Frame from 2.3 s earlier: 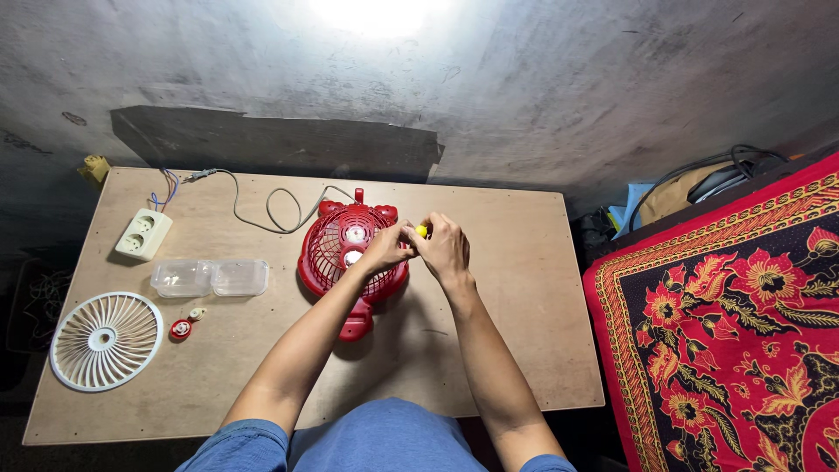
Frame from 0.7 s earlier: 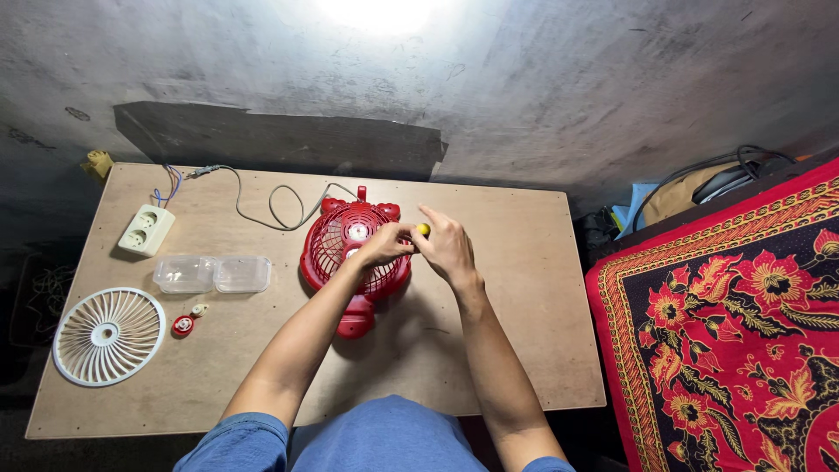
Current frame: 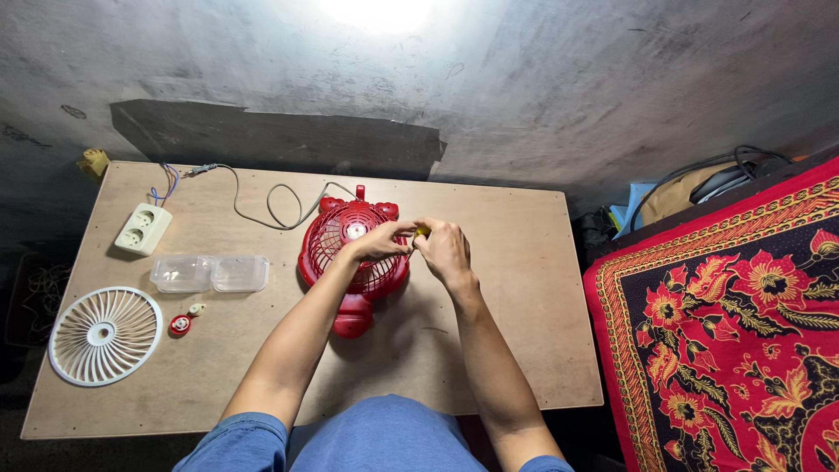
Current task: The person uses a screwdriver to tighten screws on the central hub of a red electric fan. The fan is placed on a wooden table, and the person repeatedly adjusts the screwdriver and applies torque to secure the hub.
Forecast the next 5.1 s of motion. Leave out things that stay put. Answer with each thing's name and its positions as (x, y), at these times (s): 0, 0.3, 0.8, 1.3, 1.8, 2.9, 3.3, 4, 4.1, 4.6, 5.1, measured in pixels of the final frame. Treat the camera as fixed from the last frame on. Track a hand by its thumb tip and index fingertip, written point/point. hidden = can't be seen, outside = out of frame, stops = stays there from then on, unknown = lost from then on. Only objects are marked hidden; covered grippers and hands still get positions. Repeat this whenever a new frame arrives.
left hand: (411, 251)/(426, 227) (413, 246)/(414, 231) (413, 252)/(424, 219) (415, 247)/(415, 227) (407, 251)/(422, 219) (407, 252)/(419, 225) (418, 247)/(411, 230) (411, 248)/(417, 235) (410, 246)/(411, 232) (410, 254)/(418, 222) (413, 245)/(406, 231)
right hand: (420, 234)/(415, 221) (407, 226)/(423, 210) (422, 232)/(415, 219) (411, 220)/(430, 213) (416, 235)/(407, 220) (419, 237)/(409, 223) (404, 223)/(427, 216) (412, 239)/(405, 220) (408, 227)/(418, 210) (417, 230)/(411, 217) (403, 224)/(423, 217)

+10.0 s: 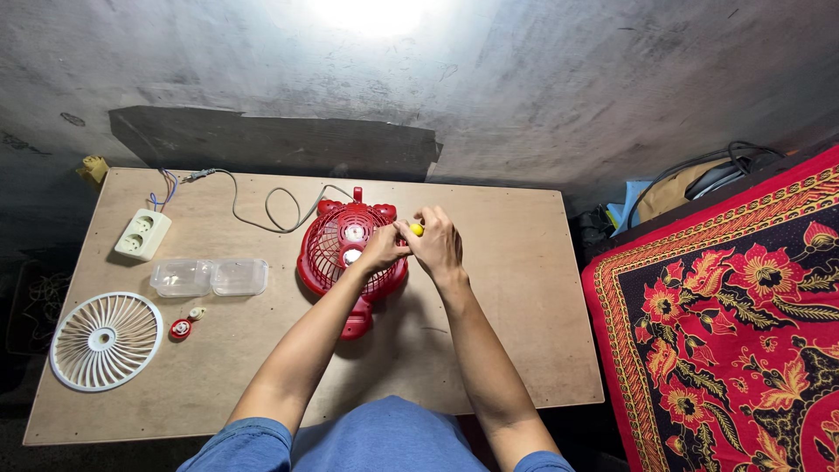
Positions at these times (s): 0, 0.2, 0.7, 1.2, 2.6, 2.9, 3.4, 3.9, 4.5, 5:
yellow and black screwdriver: (416, 232) (417, 232) (412, 236) (417, 230) (455, 279) (451, 288) (450, 290) (443, 260) stops
left hand: (415, 246)/(407, 232) (415, 251)/(413, 233) (407, 252)/(413, 244) (415, 247)/(406, 230) (440, 270)/(450, 252) (439, 285)/(446, 254) (434, 273)/(432, 240) (348, 255)/(309, 254) (347, 259)/(313, 268) (346, 239)/(324, 225)
right hand: (399, 224)/(417, 217) (404, 226)/(420, 224) (412, 237)/(403, 221) (405, 223)/(424, 226) (461, 285)/(463, 274) (452, 291)/(456, 280) (449, 295)/(458, 273) (366, 221)/(382, 194) (363, 224)/(380, 212) (386, 253)/(398, 245)

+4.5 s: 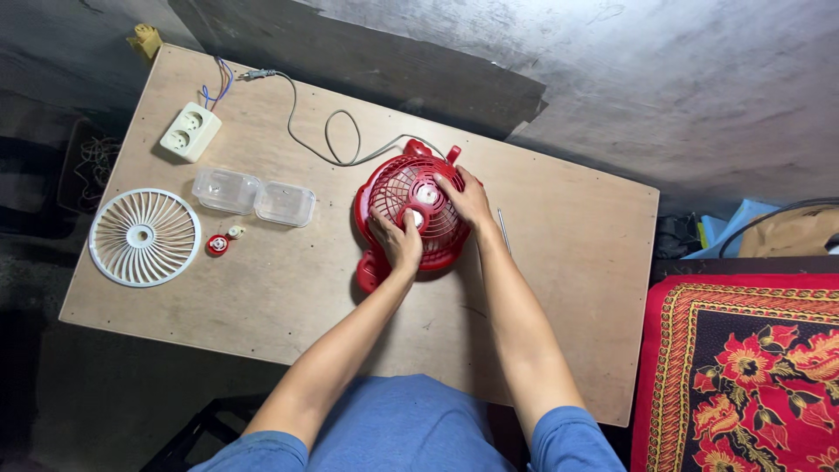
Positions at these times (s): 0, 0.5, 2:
red electric fan: (413, 216) (416, 216) (425, 201)
left hand: (409, 209)/(370, 208) (413, 187)/(390, 162) (475, 214)/(472, 171)
right hand: (437, 177)/(456, 165) (455, 217)/(467, 210) (522, 245)/(522, 229)

